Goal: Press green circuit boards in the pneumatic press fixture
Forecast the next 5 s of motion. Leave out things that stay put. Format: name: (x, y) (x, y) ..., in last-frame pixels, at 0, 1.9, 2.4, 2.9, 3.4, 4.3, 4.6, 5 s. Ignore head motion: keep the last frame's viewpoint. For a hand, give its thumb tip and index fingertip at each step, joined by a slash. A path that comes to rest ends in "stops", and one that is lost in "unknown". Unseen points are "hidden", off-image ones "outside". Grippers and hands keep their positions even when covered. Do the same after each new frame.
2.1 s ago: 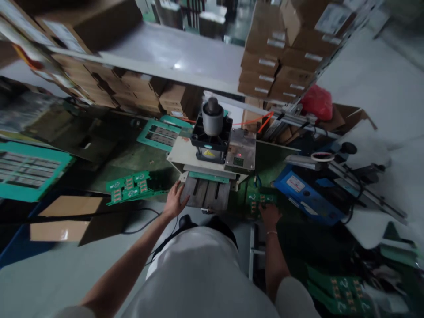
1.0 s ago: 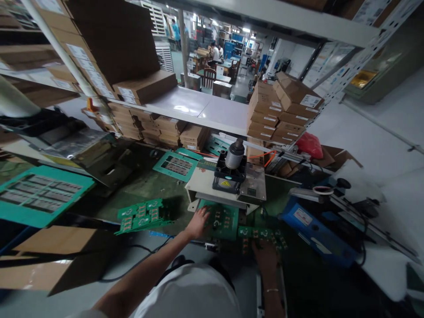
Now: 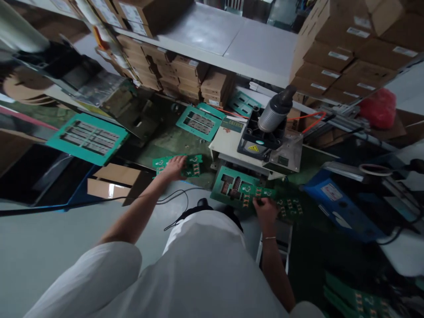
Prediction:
green circuit board: (185, 165) (171, 164) stops
green circuit board: (257, 195) (235, 187) (235, 187) hidden hidden (239, 173) (236, 186) (237, 186)
green circuit board: (289, 208) (289, 208) (290, 201) (291, 201) (284, 202) (277, 202) stops
teal sliding fixture tray: (234, 188) (234, 188) (234, 188) (234, 188) (234, 188) (239, 175) (236, 187) (236, 187)
left hand: (186, 177)/(189, 158) (219, 190)/(217, 174) (224, 185)/(218, 171) (219, 183)/(213, 171) (209, 175)/(204, 166) (232, 182)/(234, 172) (230, 196)/(240, 182) (232, 197)/(242, 181)
right hand: (256, 198)/(259, 202) (266, 174)/(267, 174) (290, 206)/(293, 206) (292, 206)/(293, 207) (283, 204)/(285, 206) (275, 205)/(278, 206) stops

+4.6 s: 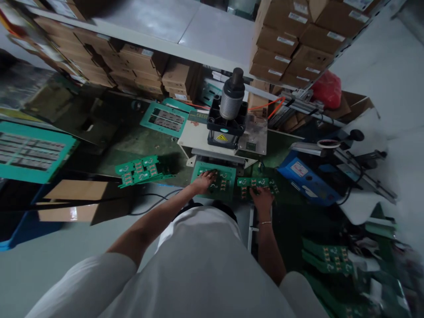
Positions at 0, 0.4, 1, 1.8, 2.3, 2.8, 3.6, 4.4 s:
green circuit board: (215, 180) (215, 180) (147, 168) (137, 171) stops
green circuit board: (254, 187) (253, 187) (224, 184) (214, 180) (214, 180) (212, 179) hidden hidden
green circuit board: hidden hidden (267, 189) (267, 189) (267, 189) (267, 189) (266, 186) (255, 187)
left hand: (209, 192)/(217, 176) (211, 192)/(220, 174) (153, 175)/(149, 162) (200, 189)/(205, 172) (197, 188)/(199, 172) (196, 186)/(190, 171) (199, 179)/(192, 166) (200, 173)/(200, 161)
right hand: (252, 190)/(255, 191) (251, 189)/(254, 190) (222, 187)/(227, 189) (219, 190)/(228, 176) (241, 172)/(246, 171) (243, 166)/(244, 165) (268, 190)/(269, 190) (255, 190)/(255, 192)

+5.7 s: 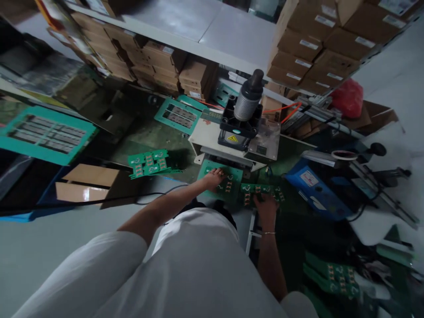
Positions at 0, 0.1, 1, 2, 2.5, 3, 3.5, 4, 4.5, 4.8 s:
green circuit board: (221, 181) (221, 180) (186, 165) (149, 161) stops
green circuit board: (257, 194) (257, 195) hidden (219, 180) (220, 178) (220, 178) (220, 178) hidden hidden hidden
left hand: (215, 190)/(226, 174) (216, 190)/(226, 174) (188, 180)/(197, 155) (203, 187)/(210, 170) (203, 186)/(204, 168) (205, 181)/(193, 164) (204, 177)/(191, 164) (202, 180)/(192, 167) (206, 180)/(201, 168) (208, 180)/(204, 168)

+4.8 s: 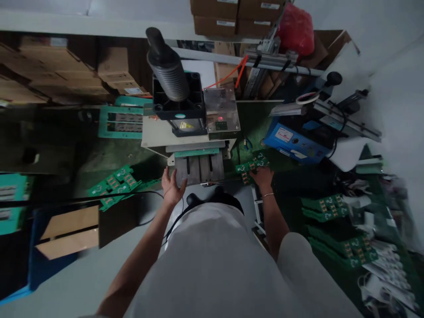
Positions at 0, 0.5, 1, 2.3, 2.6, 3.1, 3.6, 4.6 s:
green circuit board: hidden (198, 160) (200, 173) (113, 188) stops
green circuit board: (252, 169) (246, 174) (243, 181) (193, 174) (196, 174) (197, 167) stops
green circuit board: hidden hidden hidden (258, 164) (258, 164) (258, 164) (258, 164) (251, 156)
teal sliding fixture tray: (197, 153) (197, 161) (199, 174) stops
left hand: (185, 179)/(176, 169) (195, 176)/(193, 162) (198, 186)/(204, 165) (185, 187)/(184, 167) (185, 186)/(185, 167) (184, 185)/(180, 167) (184, 184)/(171, 169) (180, 181)/(158, 174)
right hand: (251, 172)/(256, 172) (245, 178)/(252, 178) (241, 184)/(247, 185) (202, 178)/(210, 164) (209, 180)/(212, 164) (226, 150)/(232, 147) unknown

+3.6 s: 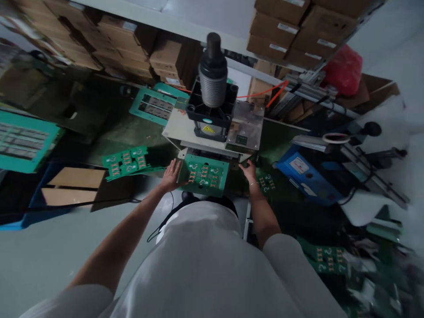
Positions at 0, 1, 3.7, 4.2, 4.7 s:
green circuit board: (204, 174) (204, 174) (202, 179) (128, 164) (129, 163)
green circuit board: (265, 183) (260, 175) hidden (217, 187) (199, 178)
left hand: (188, 181)/(180, 162) (185, 178)/(169, 164) (203, 187)/(208, 173) (138, 177)/(136, 156) (147, 171)/(148, 152)

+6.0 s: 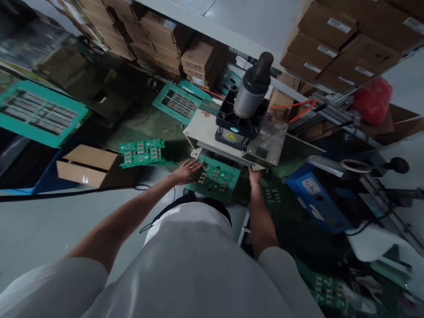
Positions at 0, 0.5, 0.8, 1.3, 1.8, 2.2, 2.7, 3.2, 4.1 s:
green circuit board: (214, 178) (214, 178) (214, 178) hidden hidden hidden (218, 178) (216, 181) (169, 160)
green circuit board: (270, 196) (264, 199) (267, 193) (265, 194) (256, 190) (254, 186) (255, 190) (256, 197) (235, 187)
left hand: (194, 181)/(203, 165) (198, 176)/(200, 159) (201, 178)/(200, 161) (198, 178)/(195, 161) (199, 170)/(199, 158) (205, 172)/(210, 159) (210, 184)/(217, 166) (210, 188)/(218, 176) (174, 174)/(177, 153)

